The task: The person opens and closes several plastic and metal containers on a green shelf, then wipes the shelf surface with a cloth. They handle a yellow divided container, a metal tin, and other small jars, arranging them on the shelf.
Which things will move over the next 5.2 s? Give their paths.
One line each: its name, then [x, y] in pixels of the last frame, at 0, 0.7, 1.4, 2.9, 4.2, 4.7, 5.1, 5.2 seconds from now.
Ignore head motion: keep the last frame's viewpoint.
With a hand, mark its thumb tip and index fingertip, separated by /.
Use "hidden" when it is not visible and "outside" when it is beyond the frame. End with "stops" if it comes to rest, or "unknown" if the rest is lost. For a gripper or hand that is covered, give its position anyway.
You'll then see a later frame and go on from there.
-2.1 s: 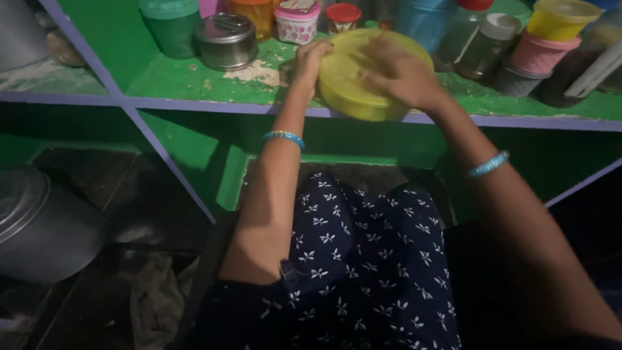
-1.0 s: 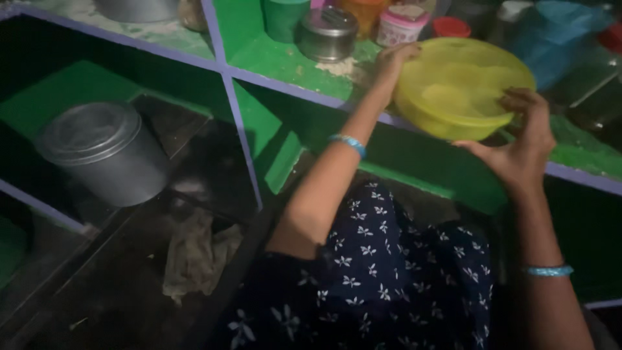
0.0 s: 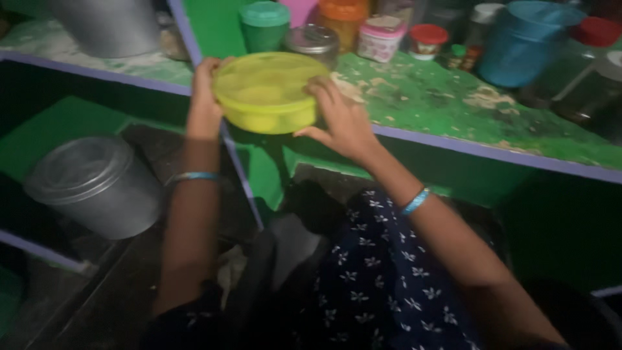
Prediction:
round yellow divided container: [272, 92] [272, 89] [260, 100] [313, 71] [309, 75] stops
clear plastic jar: hidden hidden hidden [461, 8] [461, 8] [449, 5] outside outside
left hand: [217, 59]/[229, 59] [224, 94]/[244, 97] [202, 100]/[224, 97] [265, 52]/[255, 50] [444, 23]/[445, 25] [449, 22]/[448, 21] [447, 19]/[436, 6] [450, 22]/[433, 0]
right hand: [297, 134]/[311, 85] [305, 134]/[308, 93] [294, 59]/[310, 25] [493, 88]/[498, 81] [485, 60]/[489, 54] [443, 19]/[452, 4] outside outside

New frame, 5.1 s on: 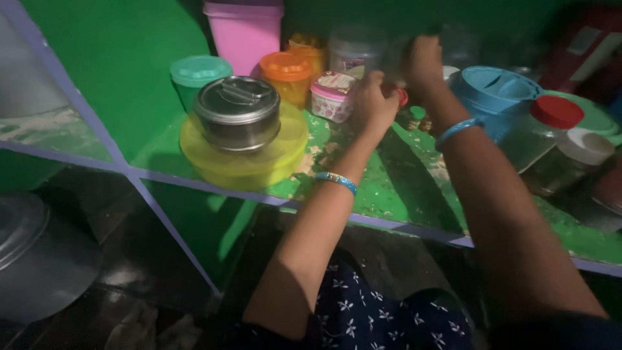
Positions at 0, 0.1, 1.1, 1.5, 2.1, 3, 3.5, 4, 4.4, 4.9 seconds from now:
clear plastic jar: [397, 60] [399, 58] [384, 67] [386, 65] [393, 64] [384, 63] [380, 71] [388, 83] [394, 89] [412, 106]
teal green jar lid: hidden hidden hidden hidden hidden hidden hidden [442, 82] [451, 112] [476, 129]
left hand: [394, 89]/[383, 74] [397, 90]/[379, 68] [409, 83]/[360, 68] [412, 83]/[360, 74] [416, 83]/[366, 71] [410, 76]/[361, 67] [406, 78]/[355, 65] [408, 89]/[367, 73] [410, 101]/[370, 80] [417, 103]/[395, 102]
right hand: [407, 53]/[411, 53] [415, 47]/[416, 46] [404, 93]/[406, 80] [397, 87]/[400, 77] [397, 85]/[399, 77] [393, 78]/[394, 75] [408, 67]/[409, 67] [462, 71]/[459, 75] [476, 118]/[477, 119] [485, 146]/[509, 112]

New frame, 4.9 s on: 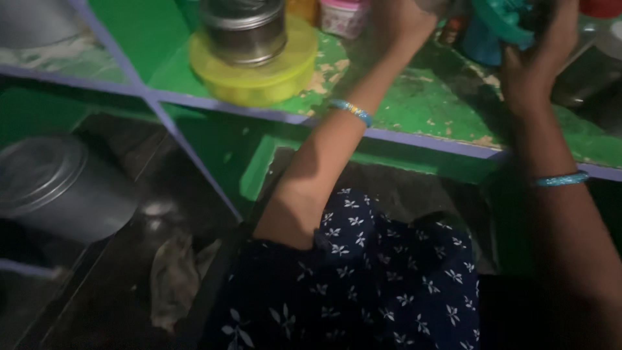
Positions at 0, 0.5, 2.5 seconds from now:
clear plastic jar: [434, 5] [422, 39] [433, 72]
teal green jar lid: [503, 19] hidden [427, 51]
left hand: [441, 0]/[416, 2] [429, 63]/[414, 33] [446, 67]/[433, 30]
right hand: [512, 41]/outside [516, 35]/[527, 16] [425, 43]/[435, 35]

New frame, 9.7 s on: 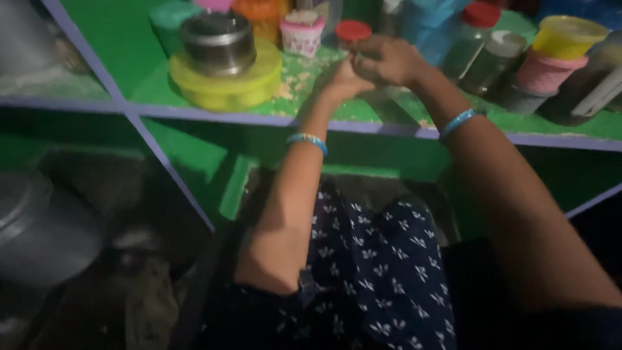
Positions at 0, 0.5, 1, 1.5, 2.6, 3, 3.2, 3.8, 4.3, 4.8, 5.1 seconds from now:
clear plastic jar: [385, 86] [371, 90] [374, 91] [374, 90] [374, 95] [376, 92] [382, 93] [373, 97] [378, 92] [378, 96] [373, 100]
left hand: [371, 89]/[359, 58] [364, 80]/[357, 58] [373, 88]/[365, 58] [371, 87]/[362, 60] [374, 92]/[366, 68] [378, 90]/[366, 66] [377, 91]/[365, 61] [379, 97]/[371, 65] [375, 88]/[374, 69] [382, 95]/[375, 66] [381, 96]/[370, 60]
right hand: [355, 68]/[350, 49] [344, 57]/[356, 39] [353, 64]/[354, 50] [348, 54]/[361, 49] [355, 62]/[361, 56] [351, 56]/[365, 60] [354, 58]/[363, 54] [360, 77]/[352, 57] [356, 51]/[363, 52] [362, 71]/[361, 55] [359, 73]/[357, 54]

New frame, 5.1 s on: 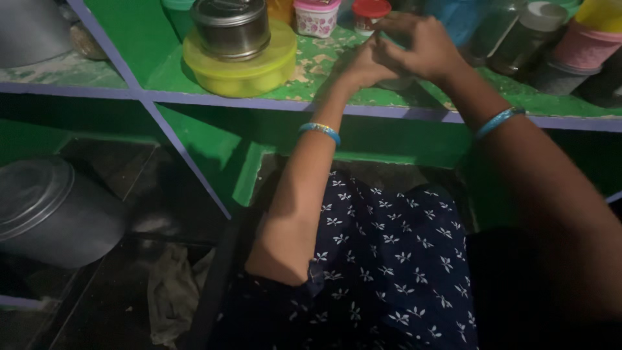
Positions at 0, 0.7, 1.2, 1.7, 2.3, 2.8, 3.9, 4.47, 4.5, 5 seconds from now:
clear plastic jar: [396, 76] [393, 53] [388, 51] [358, 21] outside outside outside outside outside outside
teal green jar lid: hidden [398, 22] [390, 23] [361, 2] outside outside outside outside outside outside
left hand: [404, 71]/[394, 31] [403, 53]/[384, 17] [399, 48]/[372, 14] [380, 21]/[337, 1] outside [383, 11]/outside [382, 15]/outside [384, 15]/[363, 1] [384, 15]/[365, 2] [374, 7]/[361, 3]
right hand: [383, 46]/[381, 24] [412, 39]/[421, 6] [409, 50]/[426, 8] [433, 25]/[428, 19] [423, 35]/[422, 24] [413, 45]/[411, 41] [407, 58]/[407, 55] [403, 30]/[400, 28] [402, 24]/[399, 21] outside

